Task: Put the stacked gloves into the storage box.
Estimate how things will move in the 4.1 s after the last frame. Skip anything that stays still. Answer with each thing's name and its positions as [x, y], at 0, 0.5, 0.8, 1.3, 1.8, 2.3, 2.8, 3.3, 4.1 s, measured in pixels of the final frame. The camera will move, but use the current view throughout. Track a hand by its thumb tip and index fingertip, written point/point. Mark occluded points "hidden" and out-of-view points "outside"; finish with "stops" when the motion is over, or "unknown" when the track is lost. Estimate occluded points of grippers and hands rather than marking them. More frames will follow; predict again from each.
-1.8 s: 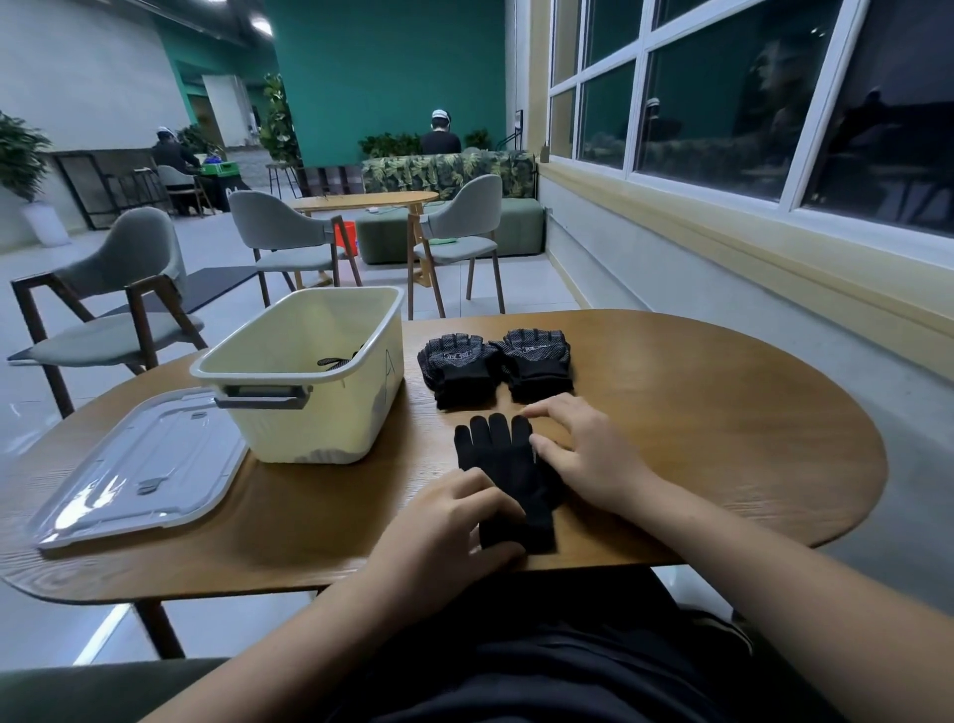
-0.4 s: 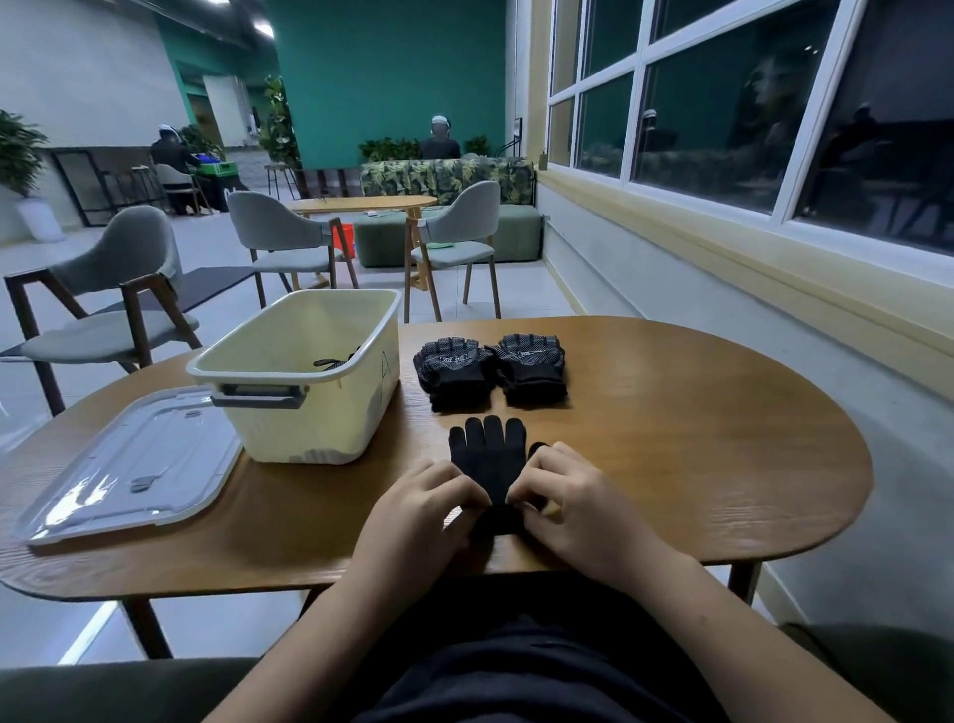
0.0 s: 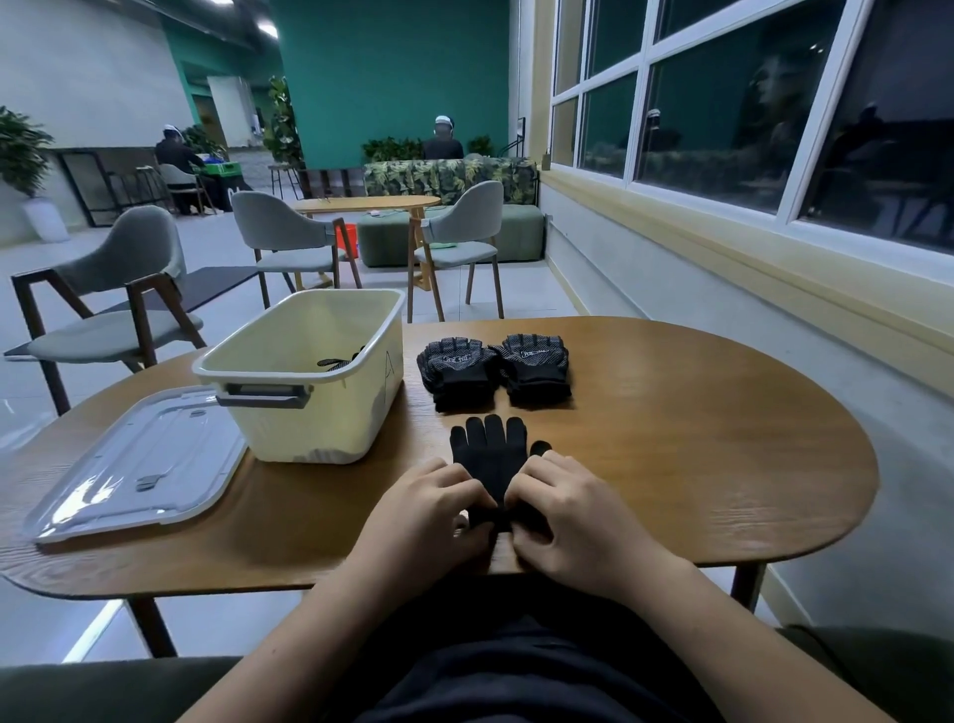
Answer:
pair of black knit gloves: [495, 474] [496, 480] [496, 480] [496, 479] [498, 487] [500, 487] [500, 486] [500, 497] [501, 494]
left hand: [489, 526]/[494, 514] [487, 496]/[479, 496] [482, 496]/[473, 496] [487, 523]/[486, 502] [482, 499]/[476, 491] [472, 498]/[487, 492] [483, 516]/[484, 497] [477, 491]/[472, 491] [482, 517]/[485, 486]
right hand: [522, 522]/[517, 512] [517, 497]/[518, 498] [524, 494]/[526, 493] [520, 516]/[517, 505] [518, 496]/[516, 495] [533, 488]/[522, 488] [526, 514]/[519, 494] [528, 487]/[529, 491] [521, 515]/[520, 491]

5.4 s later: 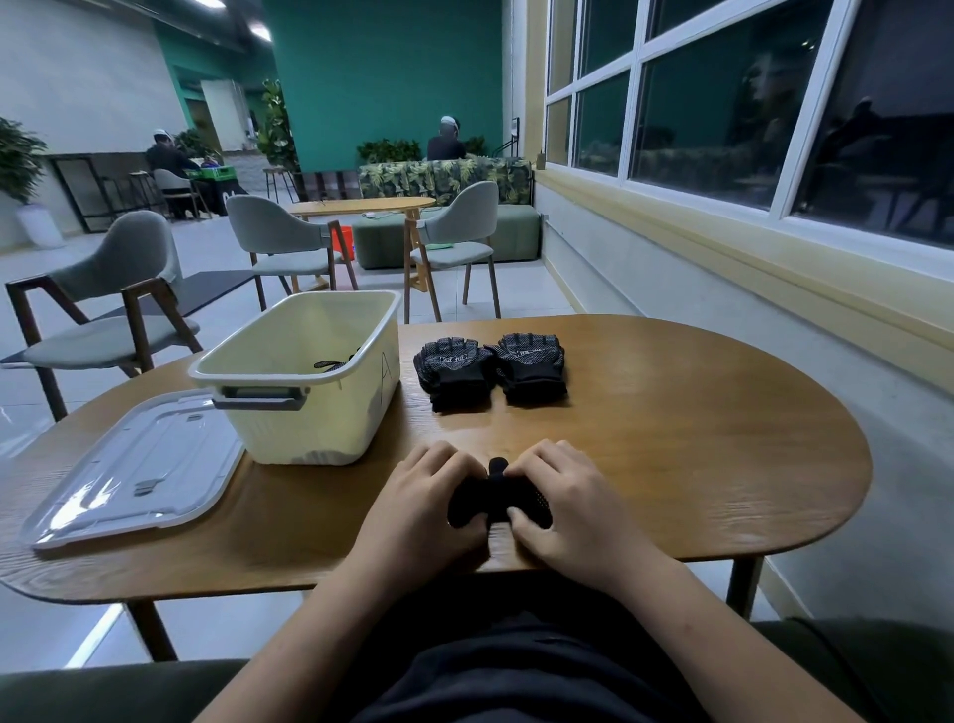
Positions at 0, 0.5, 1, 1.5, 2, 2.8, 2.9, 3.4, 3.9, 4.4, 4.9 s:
pair of black knit gloves: [498, 493] [498, 500] [498, 487] [499, 475] [409, 316] [343, 355] stops
black glove with grip dots: [453, 361] [453, 361] [453, 361] [453, 361] [453, 361] [453, 361] [453, 361] [453, 361] [461, 368] [465, 369] [469, 404]
left hand: [481, 515]/[479, 484] [475, 499]/[476, 475] [472, 470]/[476, 465] [479, 482]/[480, 455] [396, 323]/[395, 301] [319, 307]/[337, 277] [322, 296]/[344, 272] [436, 315]/[449, 305] [462, 378]/[469, 377] [461, 374]/[459, 370] [475, 436]/[470, 431]
right hand: [516, 509]/[513, 485] [520, 498]/[513, 482] [525, 468]/[520, 464] [513, 471]/[510, 449] [425, 319]/[429, 306] [372, 280]/[379, 273] [386, 280]/[388, 275] [484, 314]/[480, 315] [518, 378]/[526, 377] [534, 375]/[525, 364] [535, 364]/[528, 367]

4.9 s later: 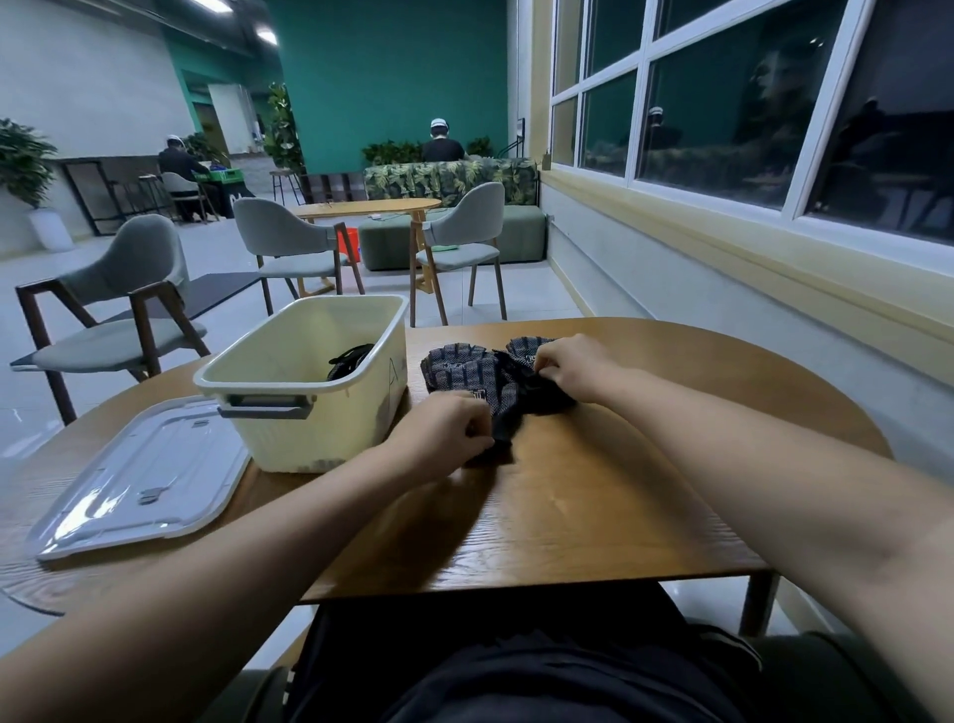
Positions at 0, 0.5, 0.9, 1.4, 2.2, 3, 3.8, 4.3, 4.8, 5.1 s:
black glove with grip dots: [480, 413] [491, 449] [513, 490] [513, 502] stops
black glove with grip dots: [537, 370] [534, 370] [535, 370] [526, 357] [468, 382] [509, 368] [513, 464] [515, 473] [516, 483] [515, 485]
left hand: [485, 444]/[480, 439] [496, 451]/[494, 438] [520, 496]/[519, 478] [500, 435]/[494, 430] [478, 342]/[465, 328] [513, 366]/[518, 352] [519, 519]/[533, 508] [532, 537]/[538, 525] [509, 526]/[516, 504] [512, 521]/[510, 479]
right hand: [545, 369]/[538, 373] [546, 369]/[538, 373] [548, 368]/[538, 370] [543, 325]/[532, 319] [488, 311]/[488, 315] [528, 313]/[459, 374] [536, 360]/[477, 408] [536, 359]/[492, 403] [512, 437]/[514, 399] [518, 504]/[538, 430]

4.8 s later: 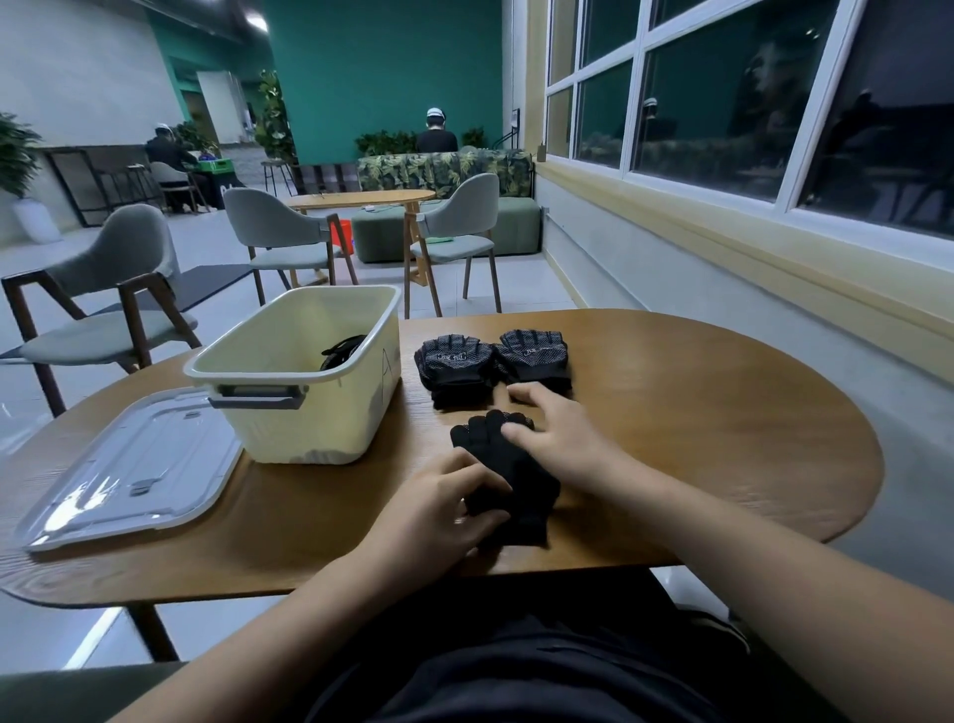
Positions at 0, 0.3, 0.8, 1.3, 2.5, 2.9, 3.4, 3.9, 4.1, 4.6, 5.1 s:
left hand: [502, 515]/[509, 492] [505, 510]/[503, 469] [456, 429]/[449, 421] [454, 432]/[447, 416] [503, 414]/[504, 412] [515, 411]/[507, 403] [482, 418]/[479, 414] [496, 403]/[480, 407] [477, 421]/[467, 420] [476, 423]/[467, 412] [485, 481]/[514, 445]
right hand: [505, 427]/[508, 389] [511, 493]/[531, 420] [512, 507]/[547, 409] [512, 509]/[547, 411] [510, 513]/[543, 412] [512, 513]/[543, 412] [512, 514]/[543, 414] [511, 512]/[541, 412] [511, 513]/[542, 412] [513, 510]/[540, 408] [513, 511]/[515, 447]

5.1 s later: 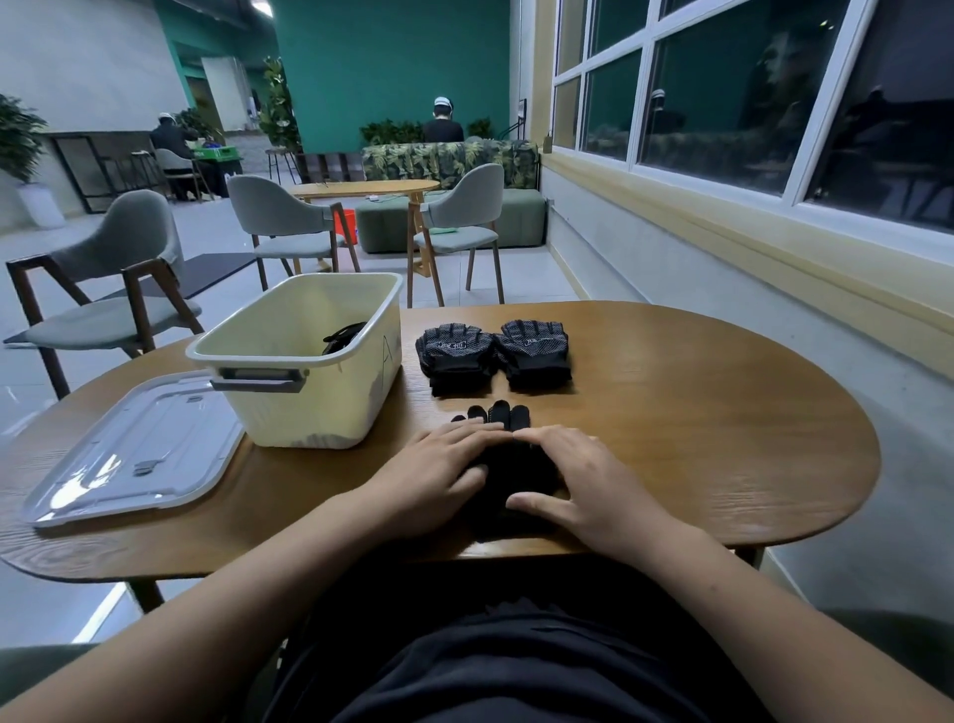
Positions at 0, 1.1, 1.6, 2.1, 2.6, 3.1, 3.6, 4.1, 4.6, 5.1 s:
left hand: [483, 467]/[512, 432] [500, 535]/[494, 513] [486, 492]/[482, 487] [484, 495]/[491, 492] [488, 502]/[489, 492] [482, 475]/[475, 478] [485, 492]/[485, 475] [479, 477]/[475, 468] [477, 471]/[479, 464] [483, 499]/[484, 473]
right hand: [509, 496]/[513, 435] [513, 508]/[516, 501] [514, 490]/[518, 485] [537, 491]/[518, 495] [518, 500]/[511, 488] [518, 470]/[525, 472] [521, 486]/[513, 479] [511, 475]/[514, 475] [524, 474]/[511, 473] [513, 493]/[509, 474]

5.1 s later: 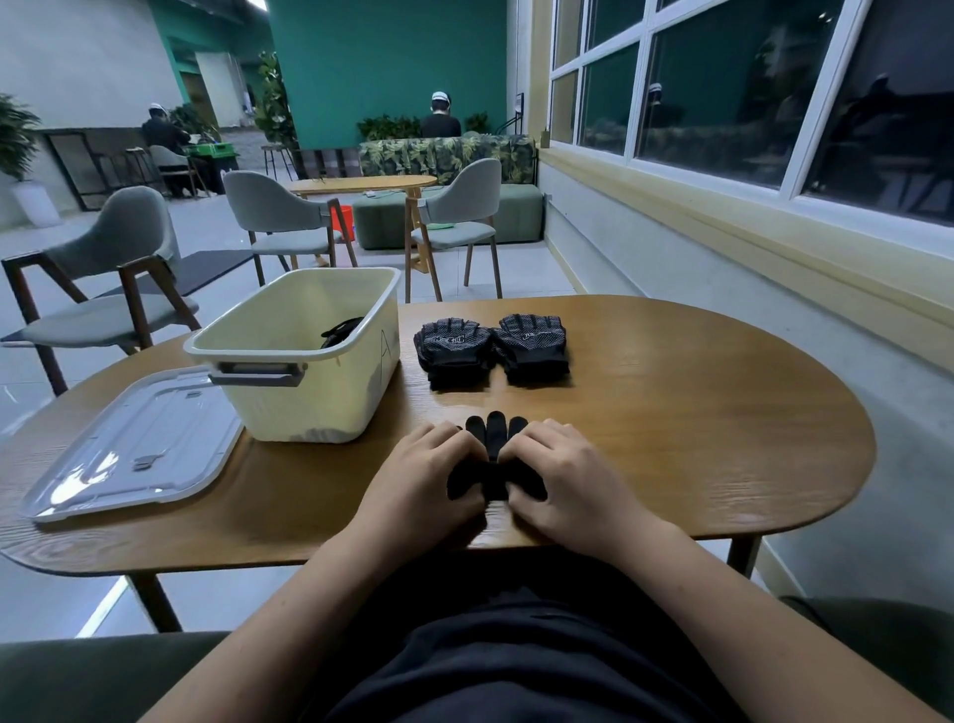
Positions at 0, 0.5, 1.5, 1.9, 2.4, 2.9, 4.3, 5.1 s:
black glove with grip dots: [496, 464] [495, 469] [494, 476] [496, 472] [496, 468] [497, 467] [362, 300] hidden
black glove with grip dots: [496, 461] [495, 468] [494, 475] [496, 472] [496, 468] [497, 467] [362, 300] hidden
left hand: [481, 490]/[482, 465] [473, 458]/[463, 458] [476, 469]/[472, 458] [473, 451]/[477, 449] [475, 482]/[478, 456] [469, 450]/[470, 444] [352, 312]/[365, 284] [295, 309]/[306, 289]
right hand: [511, 484]/[508, 466] [520, 452]/[528, 461] [512, 462]/[512, 459] [520, 451]/[514, 449] [518, 477]/[508, 454] [519, 446]/[521, 448] [382, 307]/[380, 287] [341, 296]/[347, 295]

